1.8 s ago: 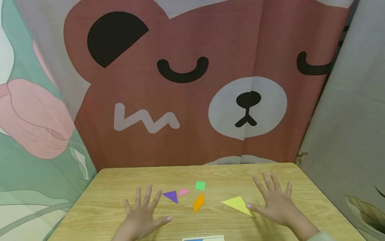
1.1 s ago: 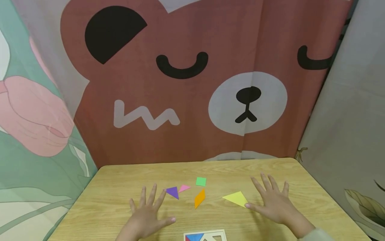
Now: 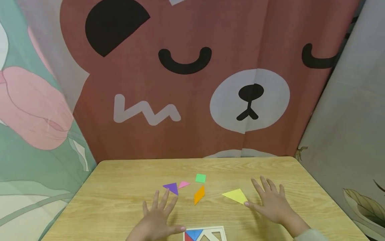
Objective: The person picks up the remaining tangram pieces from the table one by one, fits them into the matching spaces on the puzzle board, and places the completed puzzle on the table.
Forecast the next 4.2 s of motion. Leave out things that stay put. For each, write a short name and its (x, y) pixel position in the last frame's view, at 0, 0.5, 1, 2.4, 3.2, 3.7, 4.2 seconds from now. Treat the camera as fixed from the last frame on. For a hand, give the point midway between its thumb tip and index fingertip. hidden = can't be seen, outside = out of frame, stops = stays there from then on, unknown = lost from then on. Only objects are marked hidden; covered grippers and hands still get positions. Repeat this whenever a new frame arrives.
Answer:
left hand: (182, 211) (187, 219) (192, 232) outside outside stops
right hand: (251, 191) (250, 192) (247, 193) (244, 197) (238, 196) stops

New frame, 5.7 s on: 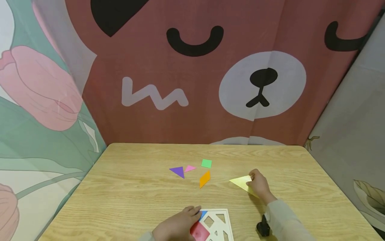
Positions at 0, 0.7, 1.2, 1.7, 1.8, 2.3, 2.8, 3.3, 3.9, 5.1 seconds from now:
large yellow triangle tangram piece: (245, 183) (244, 184) (241, 186) (238, 188) (236, 189) (231, 191) (230, 196) (229, 199) (227, 205) (224, 217)
right hand: (251, 180) (251, 179) (248, 181) (245, 184) (243, 184) (238, 186) (237, 190) (235, 193) (232, 198) (228, 208)

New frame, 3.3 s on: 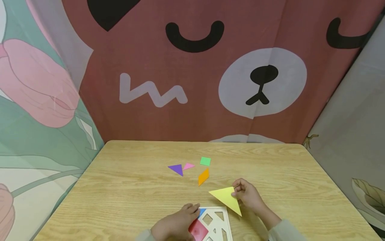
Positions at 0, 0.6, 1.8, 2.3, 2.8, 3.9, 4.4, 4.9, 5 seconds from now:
large yellow triangle tangram piece: (228, 197) (226, 204) (223, 215) (221, 219) (220, 224) (218, 231) (216, 235) stops
right hand: (234, 191) (231, 197) (226, 207) (224, 210) (223, 214) (220, 220) (218, 224) stops

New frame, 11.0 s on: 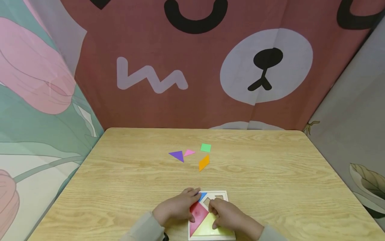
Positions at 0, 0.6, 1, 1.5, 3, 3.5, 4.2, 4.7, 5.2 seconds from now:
right hand: (213, 222) (212, 221) (212, 220) (211, 221) (210, 204) (211, 195) (211, 187) (210, 181) (209, 177)

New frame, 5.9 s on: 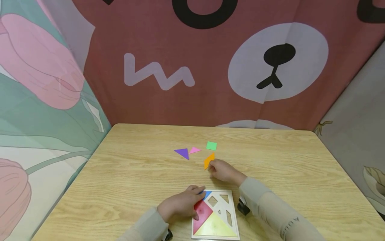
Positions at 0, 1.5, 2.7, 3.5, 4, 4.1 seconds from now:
orange parallelogram tangram piece: (209, 161) (207, 161) (212, 168) (218, 173) stops
right hand: (211, 173) (210, 163) (212, 169) (218, 170) stops

